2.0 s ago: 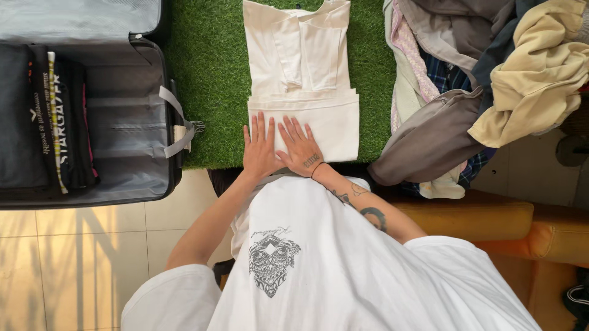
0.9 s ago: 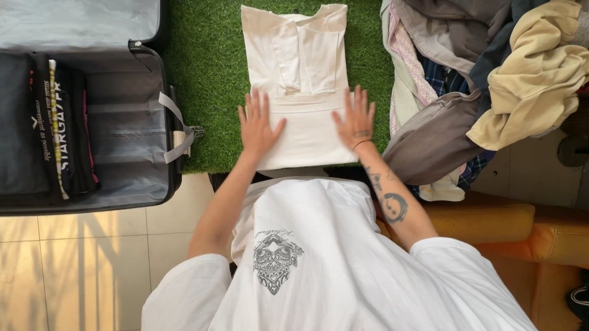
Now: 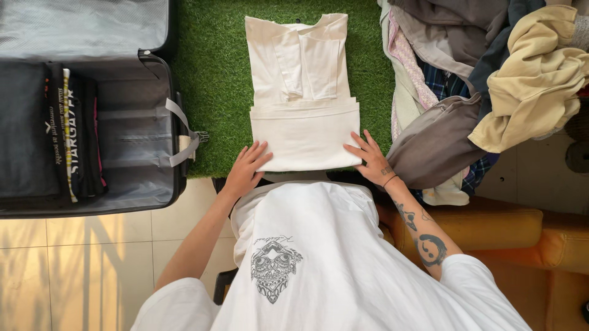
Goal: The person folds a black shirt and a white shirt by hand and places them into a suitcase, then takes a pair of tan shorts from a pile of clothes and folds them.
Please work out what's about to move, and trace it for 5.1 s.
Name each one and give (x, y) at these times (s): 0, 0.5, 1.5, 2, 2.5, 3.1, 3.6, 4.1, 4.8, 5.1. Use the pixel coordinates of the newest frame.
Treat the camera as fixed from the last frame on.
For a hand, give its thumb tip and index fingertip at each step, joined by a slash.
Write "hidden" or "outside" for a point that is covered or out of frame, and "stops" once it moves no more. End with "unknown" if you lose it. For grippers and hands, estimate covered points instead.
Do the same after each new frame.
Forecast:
white shirt: (302, 97) (305, 109) (305, 84) (304, 80) (304, 85) (306, 86) (307, 88) (306, 86) stops
left hand: (261, 171)/(272, 154) (260, 182)/(270, 167) (257, 52)/(253, 57) (260, 110)/(251, 104) (258, 111)/(254, 115) (256, 121)/(254, 121) (255, 108)/(251, 112) (256, 90)/(255, 93) (254, 82)/(251, 83) (277, 90)/(265, 74)
right hand: (355, 166)/(344, 146) (370, 175)/(353, 159) (349, 52)/(353, 60) (350, 102)/(361, 94) (355, 106)/(357, 104) (357, 112)/(356, 112) (359, 103)/(361, 105) (357, 85)/(356, 86) (358, 74)/(358, 76) (329, 92)/(336, 73)

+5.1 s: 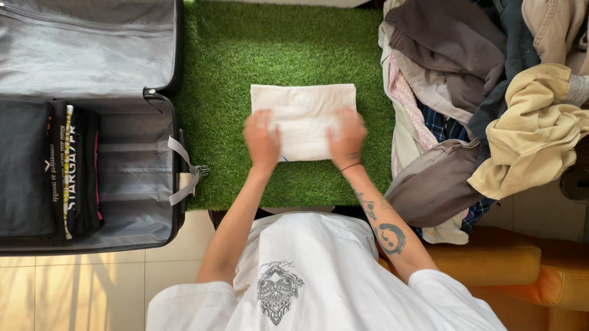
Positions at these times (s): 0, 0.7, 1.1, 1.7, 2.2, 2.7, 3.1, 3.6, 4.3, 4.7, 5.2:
left hand: (278, 127)/(268, 112) (275, 129)/(265, 108) (296, 114)/(287, 93) (265, 97)/(257, 83) (253, 95)/(251, 90) (289, 142)/(279, 119) (289, 123)/(281, 103) (298, 126)/(286, 103) (298, 106)/(292, 84) (270, 106)/(253, 87) (302, 145)/(297, 124)
right hand: (329, 130)/(335, 114) (328, 126)/(341, 101) (311, 111)/(319, 89) (354, 98)/(359, 91) (350, 89)/(353, 88) (323, 140)/(332, 116) (321, 124)/(332, 101) (325, 122)/(338, 96) (305, 109)/(313, 87) (341, 103)/(360, 86) (303, 140)/(308, 117)

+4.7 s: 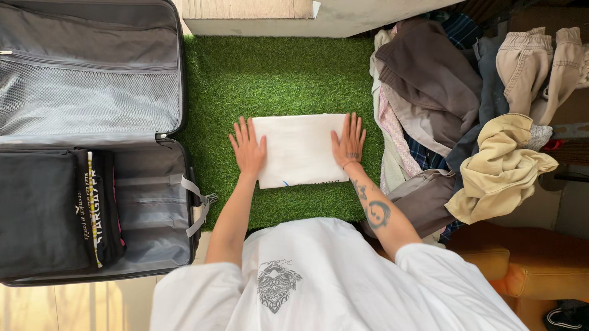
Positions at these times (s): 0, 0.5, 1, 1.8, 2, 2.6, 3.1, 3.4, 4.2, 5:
white shirt: (301, 150) (301, 150) (301, 150) (301, 150) (301, 150) (305, 147) (304, 166) (282, 179) (207, 234) (67, 311)
left hand: (266, 136)/(248, 119) (298, 174)/(292, 155) (279, 170)/(271, 149) (286, 151)/(275, 131) (272, 147)/(256, 130) (271, 150)/(262, 150) (268, 177)/(264, 171) (249, 206)/(244, 200) (202, 286)/(197, 280) outside
right hand: (332, 131)/(349, 113) (298, 169)/(302, 148) (325, 166)/(331, 143) (309, 146)/(312, 126) (325, 142)/(340, 122) (337, 147)/(346, 143) (336, 149)/(337, 139) (315, 150)/(309, 141) (219, 182)/(207, 172) (47, 241)/(40, 237)

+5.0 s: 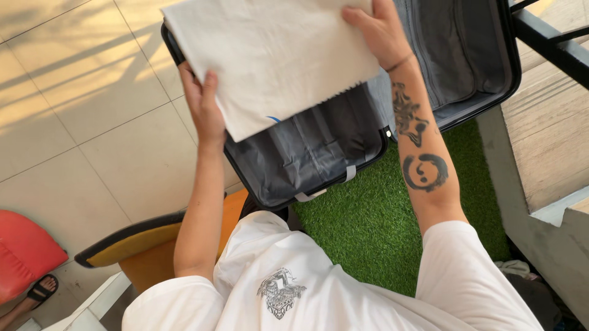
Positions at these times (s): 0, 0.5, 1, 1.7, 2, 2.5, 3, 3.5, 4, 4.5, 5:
white shirt: (274, 53) (261, 15) (474, 162) stops
left hand: (212, 72)/(206, 63) (201, 46)/(192, 34) (255, 25)/outside (272, 42)/outside (272, 83)/(217, 23) (278, 83)/(234, 31) (375, 213)/(377, 211) (368, 239)/(383, 236) (360, 241)/(385, 239) (357, 236)/(383, 231) (357, 230)/(383, 227)
right hand: (348, 14)/(346, 0) outside (266, 5)/outside (274, 18)/outside (300, 56)/outside (320, 54)/outside (391, 206)/(400, 199) (373, 241)/(388, 239) (369, 241)/(388, 238) (369, 241)/(387, 237) outside

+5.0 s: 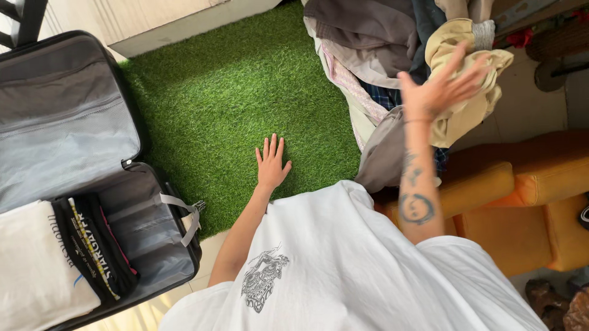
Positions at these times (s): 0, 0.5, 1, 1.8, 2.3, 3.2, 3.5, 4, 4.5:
tan shorts: (465, 9) (465, 9) (439, 92) (356, 111) (327, 103) (309, 114) (304, 113) (315, 107) (347, 74)
pale yellow shorts: (465, 83) (436, 105) (363, 168) (328, 149) stops
purple garment: hidden hidden (525, 148) (525, 148) (430, 130) (479, 52) (458, 48) (381, 83) (382, 19)
yellow-green knit garment: hidden hidden hidden (422, 85) (422, 85) (422, 85) (422, 85) (422, 85) (416, 68)
rust brown garment: hidden hidden hidden (435, 102) (435, 102) (435, 102) (435, 102) (435, 102) (420, 101)
light grey trousers: (364, 66) hidden hidden (371, 69) (342, 50) (405, 101) (387, 99) hidden hidden
left hand: (289, 163)/(281, 138) (303, 140)/(297, 123) (394, 126)/(428, 93) (318, 149)/(332, 132) (354, 122)/(368, 104) (294, 132)/(287, 104) (297, 132)/(260, 117) (312, 115)/(283, 110) (360, 118)/(315, 94)
right hand: (401, 77)/(459, 48) (395, 95)/(408, 82) (325, 155)/(332, 145) (378, 116)/(394, 102) (333, 157)/(336, 137) (447, 82)/(459, 78) (420, 97)/(437, 85) (348, 139)/(343, 119) (378, 102)/(391, 91)

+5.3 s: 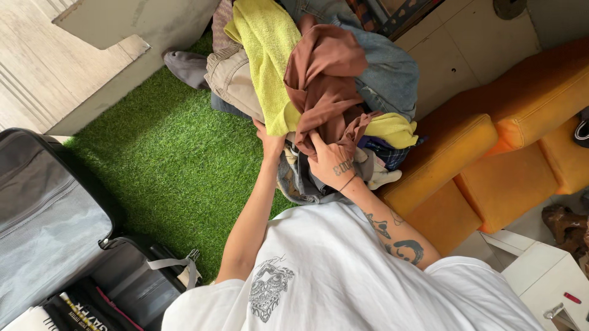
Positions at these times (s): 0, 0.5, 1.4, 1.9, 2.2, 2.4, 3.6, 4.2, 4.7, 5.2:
tan shorts: (235, 83) (273, 113) (279, 77) (294, 72) (187, 150) stops
pale yellow shorts: (276, 163) (276, 163) (276, 163) (276, 163) (276, 163) (276, 163) (276, 163) (307, 163) (301, 153) outside
purple garment: (243, 34) (243, 34) (243, 34) (243, 34) (243, 34) (243, 34) (427, 49) (378, 56) (375, 39) (383, 67)
rust brown garment: (327, 85) (382, 49) (365, 49) (365, 49) (365, 49) (365, 49) hidden hidden hidden hidden
dark grey-brown garment: (187, 68) (187, 68) (187, 68) (187, 68) (187, 68) (187, 68) (355, 30) (323, 47) (327, 41) (343, 80)
slate blue garment: (238, 98) (238, 98) (238, 98) (238, 98) (238, 98) (238, 98) (346, 37) (315, 70) (319, 70) (327, 94)
left hand: (288, 122)/(250, 118) (284, 123)/(258, 111) (305, 134)/(268, 112) (263, 129)/(252, 123) (266, 149)/(255, 141) (248, 123)/(233, 124) (292, 12)/(254, 7) (305, 174)/(289, 143) (299, 165)/(317, 136) outside
right hand: (309, 154)/(308, 122) (409, 55)/(436, 37) (326, 89)/(330, 80) (332, 89)/(346, 65) (260, 156)/(257, 127) (304, 168)/(324, 128) (385, 82)/(407, 55) (341, 119)/(352, 87) (361, 85)/(381, 55) (374, 116)/(376, 95)

